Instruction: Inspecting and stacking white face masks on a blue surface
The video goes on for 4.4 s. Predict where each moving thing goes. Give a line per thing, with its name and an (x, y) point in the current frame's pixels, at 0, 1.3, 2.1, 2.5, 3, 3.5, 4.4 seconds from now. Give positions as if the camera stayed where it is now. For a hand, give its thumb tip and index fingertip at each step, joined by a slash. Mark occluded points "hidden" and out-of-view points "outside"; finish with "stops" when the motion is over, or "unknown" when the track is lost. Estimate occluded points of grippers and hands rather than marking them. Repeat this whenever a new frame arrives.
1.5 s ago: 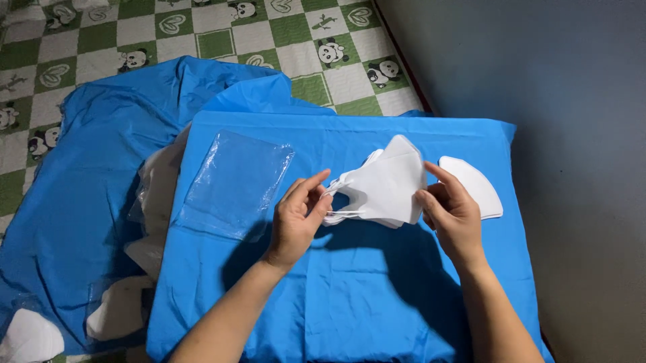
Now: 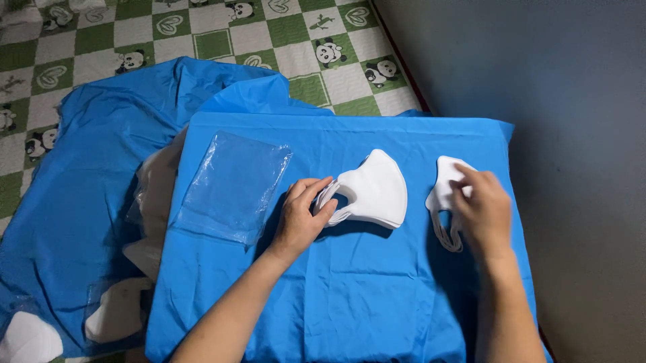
white face mask: (451, 182) (463, 189) (380, 186) (379, 186) (387, 182) (374, 185) (379, 183)
left hand: (334, 200)/(331, 176) (333, 200)/(324, 172) (326, 197)/(324, 172) (322, 200)/(326, 178) (326, 197)/(326, 181) (314, 196)/(308, 170) (329, 200)/(328, 176)
right hand: (452, 186)/(455, 167) (488, 188)/(486, 184) (411, 195)/(417, 166) (409, 196)/(416, 164) (418, 195)/(429, 164) (405, 201)/(414, 169) (411, 189)/(414, 165)

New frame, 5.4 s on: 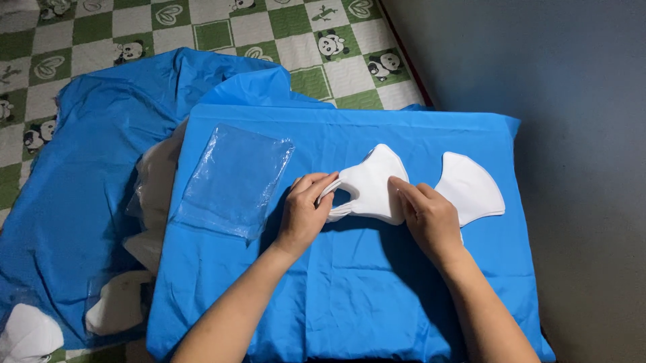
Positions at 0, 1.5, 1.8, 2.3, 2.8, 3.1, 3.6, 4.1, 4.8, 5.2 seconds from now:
white face mask: (470, 188) (463, 190) (460, 201) (398, 194) (389, 181) (385, 183) (384, 180) stops
white face mask: hidden hidden (473, 185) (473, 185) (473, 185) (473, 185) (473, 185) (473, 185) (473, 185) (460, 193)
left hand: (331, 193)/(338, 172) (333, 192)/(330, 170) (336, 199)/(330, 166) (351, 216)/(349, 179) (329, 189)/(325, 167) (334, 193)/(333, 174) (330, 188)/(335, 174) (339, 195)/(334, 168) (339, 194)/(328, 166) (336, 192)/(327, 166)
right hand: (403, 193)/(396, 185) (487, 185)/(488, 180) (492, 200)/(485, 192) (427, 199)/(426, 185) (418, 185)/(428, 157) (412, 186)/(419, 160) (415, 185)/(417, 164) (404, 190)/(399, 175) (460, 185)/(465, 161) (468, 200)/(487, 166)

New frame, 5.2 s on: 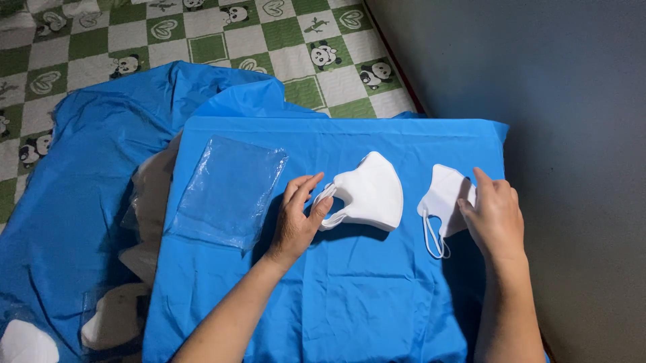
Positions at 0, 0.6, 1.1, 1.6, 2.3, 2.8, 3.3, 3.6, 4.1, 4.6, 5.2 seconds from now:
white face mask: (449, 198) (453, 198) (381, 204) (375, 190) (373, 189) hidden hidden hidden hidden hidden hidden
stack of white face masks: (370, 196) (370, 196) (370, 196) (370, 196) (370, 196) (372, 195) (374, 195) (378, 201) (358, 211) (352, 209) (349, 209)
left hand: (330, 200)/(322, 174) (328, 201)/(323, 173) (343, 221)/(340, 184) (322, 196)/(320, 173) (333, 198)/(324, 173) (365, 181)/(351, 158) (374, 191)/(360, 179) (376, 197)/(363, 170) (341, 227)/(354, 195) (357, 224)/(342, 190) (356, 224)/(343, 193)
right hand: (462, 204)/(479, 170) (485, 199)/(477, 191) (416, 207)/(414, 194) (407, 190)/(411, 165) (402, 191)/(405, 172) (390, 197)/(407, 170) (389, 199)/(405, 170) (382, 212)/(403, 164) (361, 225)/(370, 180) (360, 225)/(364, 179) (362, 238)/(372, 179)

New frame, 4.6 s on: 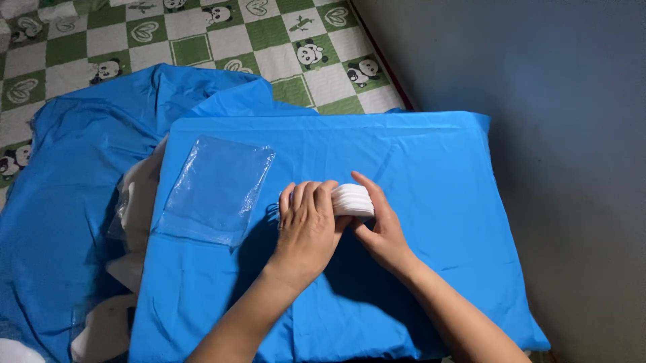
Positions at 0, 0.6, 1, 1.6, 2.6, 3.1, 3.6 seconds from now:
stack of white face masks: (345, 202) (340, 201) (341, 200) (346, 201) (351, 213) (372, 216) (361, 228)
left hand: (351, 218)/(334, 184) (351, 218)/(336, 186) (339, 219)/(338, 181) (351, 219)/(338, 186) (345, 232)/(332, 193) (312, 256)/(309, 209) (308, 272)/(297, 235)
right hand: (354, 219)/(356, 172) (357, 231)/(364, 171) (355, 226)/(366, 174) (358, 235)/(365, 178) (354, 241)/(366, 174) (376, 213)/(365, 187) (356, 222)/(345, 207)

